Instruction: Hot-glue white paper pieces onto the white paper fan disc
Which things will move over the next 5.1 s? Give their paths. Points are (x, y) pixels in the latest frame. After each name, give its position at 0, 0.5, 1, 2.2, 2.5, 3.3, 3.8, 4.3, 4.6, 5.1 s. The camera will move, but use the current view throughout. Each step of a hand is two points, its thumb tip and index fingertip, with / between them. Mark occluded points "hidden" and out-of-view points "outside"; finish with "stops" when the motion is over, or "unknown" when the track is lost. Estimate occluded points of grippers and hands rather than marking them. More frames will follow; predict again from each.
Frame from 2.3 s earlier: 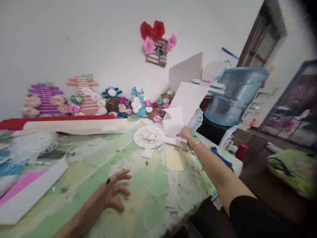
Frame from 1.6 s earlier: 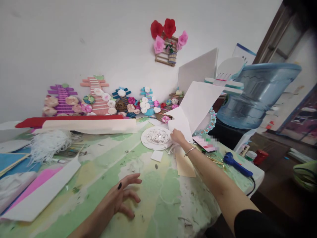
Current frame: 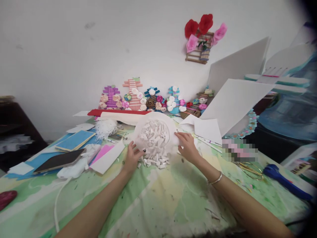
white paper fan disc with handle: (155, 134) (157, 129) (159, 129) (175, 128) (176, 125) (164, 135) (162, 139) (155, 147) (156, 148) (153, 148)
pile of white paper pieces: (156, 148) (157, 159) (157, 159) (157, 163) (157, 166) (160, 177) (158, 180) stops
left hand: (144, 149)/(134, 141) (144, 153)/(140, 145) (145, 155)/(142, 146) (158, 154)/(164, 156) (153, 144)/(155, 143) (164, 163)/(168, 167) (164, 164)/(169, 159) (158, 156)/(161, 163) (143, 146)/(144, 147) (140, 147)/(136, 142)
right hand: (182, 145)/(175, 134) (185, 142)/(178, 132) (185, 142)/(178, 132) (188, 144)/(188, 135) (185, 143)/(186, 137) (180, 150)/(179, 142) (178, 150)/(175, 146) (178, 154)/(172, 150) (173, 158)/(170, 161) (178, 159)/(172, 157)

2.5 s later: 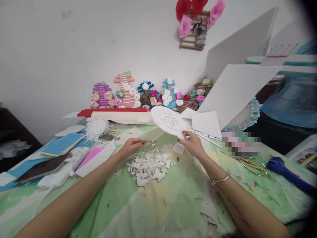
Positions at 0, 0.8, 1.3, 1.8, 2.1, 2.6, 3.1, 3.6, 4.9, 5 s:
white paper fan disc with handle: (169, 120) (157, 132) (156, 137) (147, 146) (148, 147) (146, 147) (147, 148) (148, 147) (151, 151) (152, 151)
pile of white paper pieces: (150, 167) (149, 181) (149, 182) (148, 185) stops
blue hot glue gun: (286, 172) (286, 172) (286, 172) (286, 172) (286, 172) (286, 172) (284, 171) (292, 166) (157, 135) (156, 135)
left hand: (144, 144)/(148, 142) (153, 165)/(159, 170) (155, 165)/(162, 159) (148, 157)/(152, 164) (132, 146)/(134, 147) (131, 147)/(128, 142) (133, 147)/(132, 143) (134, 149)/(131, 143) (142, 158)/(136, 144) (141, 158)/(136, 144)
right hand: (180, 140)/(182, 133) (175, 148)/(174, 139) (173, 148)/(171, 143) (172, 152)/(166, 148) (167, 157)/(164, 161) (172, 158)/(166, 156) (295, 169)/(299, 177) (296, 177)/(300, 174) (152, 141)/(159, 143) (152, 142)/(159, 144)

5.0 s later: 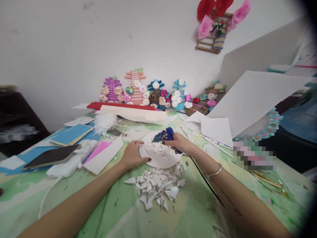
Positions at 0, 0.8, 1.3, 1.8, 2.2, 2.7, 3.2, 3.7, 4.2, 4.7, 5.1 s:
white paper fan disc with handle: (160, 152) (166, 149) (169, 160) stops
blue hot glue gun: (167, 136) (177, 139) (178, 140) (179, 144) (180, 144) (180, 145) (179, 144) (179, 143) (184, 143) (190, 150) (182, 151)
left hand: (149, 158)/(144, 143) (155, 165)/(158, 161) (156, 165)/(156, 166) (174, 138)/(175, 138) (178, 142)/(178, 141) (177, 143)/(178, 142) (176, 142)/(175, 141) (175, 141)/(175, 141) (178, 142)/(178, 141) (185, 149)/(184, 147) (177, 148)/(178, 144)
right hand: (163, 143)/(170, 146) (172, 144)/(177, 150) (174, 146)/(177, 150) (176, 152)/(179, 152) (177, 152)/(181, 154) (176, 152)/(181, 154) (175, 152)/(181, 154) (175, 152)/(181, 153) (182, 150)/(186, 151) (191, 161)/(198, 160) (180, 161)/(187, 161)

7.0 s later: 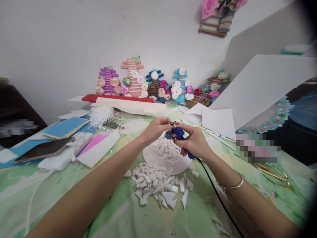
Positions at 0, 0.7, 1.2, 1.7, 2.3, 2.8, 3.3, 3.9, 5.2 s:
blue hot glue gun: (178, 135) (190, 132) (192, 139) (178, 140) (177, 139) (189, 137) (190, 138) (181, 135) (172, 130)
left hand: (176, 125)/(174, 127) (171, 127)/(168, 125) (170, 119)/(167, 120) (169, 137)/(180, 135) (164, 136)/(177, 134) (157, 164)/(157, 161) (155, 168)/(154, 164) (177, 132)/(178, 131) (170, 127)/(171, 128)
right hand: (177, 142)/(173, 130) (190, 137)/(185, 122) (190, 147)/(184, 130) (177, 148)/(171, 137) (176, 147)/(171, 134) (187, 146)/(188, 131) (190, 147)/(186, 132) (182, 146)/(182, 129) (172, 138)/(175, 131)

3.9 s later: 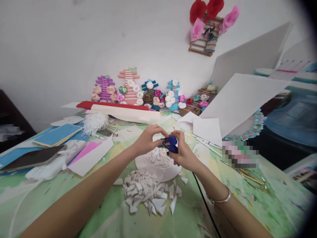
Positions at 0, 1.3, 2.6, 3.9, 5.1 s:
blue hot glue gun: (171, 143) (163, 138) (168, 138) (181, 142) (176, 147)
left hand: (166, 140)/(168, 139) (162, 135)/(162, 136) (161, 135)/(167, 134) (160, 138)/(177, 140) (162, 140)/(174, 146)
right hand: (171, 153)/(171, 137) (163, 146)/(166, 139) (171, 145)/(170, 138) (186, 150)/(184, 146) (171, 153)/(174, 157)

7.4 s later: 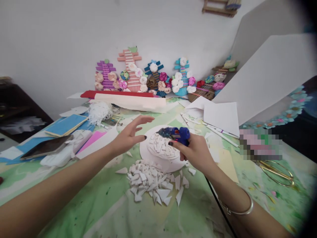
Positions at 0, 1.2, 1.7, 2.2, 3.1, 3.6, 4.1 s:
blue hot glue gun: (179, 136) (285, 197) (292, 201) (300, 205) (298, 207) (281, 198) (267, 192)
left hand: (145, 136)/(153, 121) (171, 138)/(170, 135) (170, 139)/(176, 126) (163, 157)/(174, 138) (164, 160)/(176, 140) (147, 154)/(145, 136) (151, 195)/(150, 162)
right hand: (171, 141)/(176, 148) (267, 197)/(279, 198) unknown

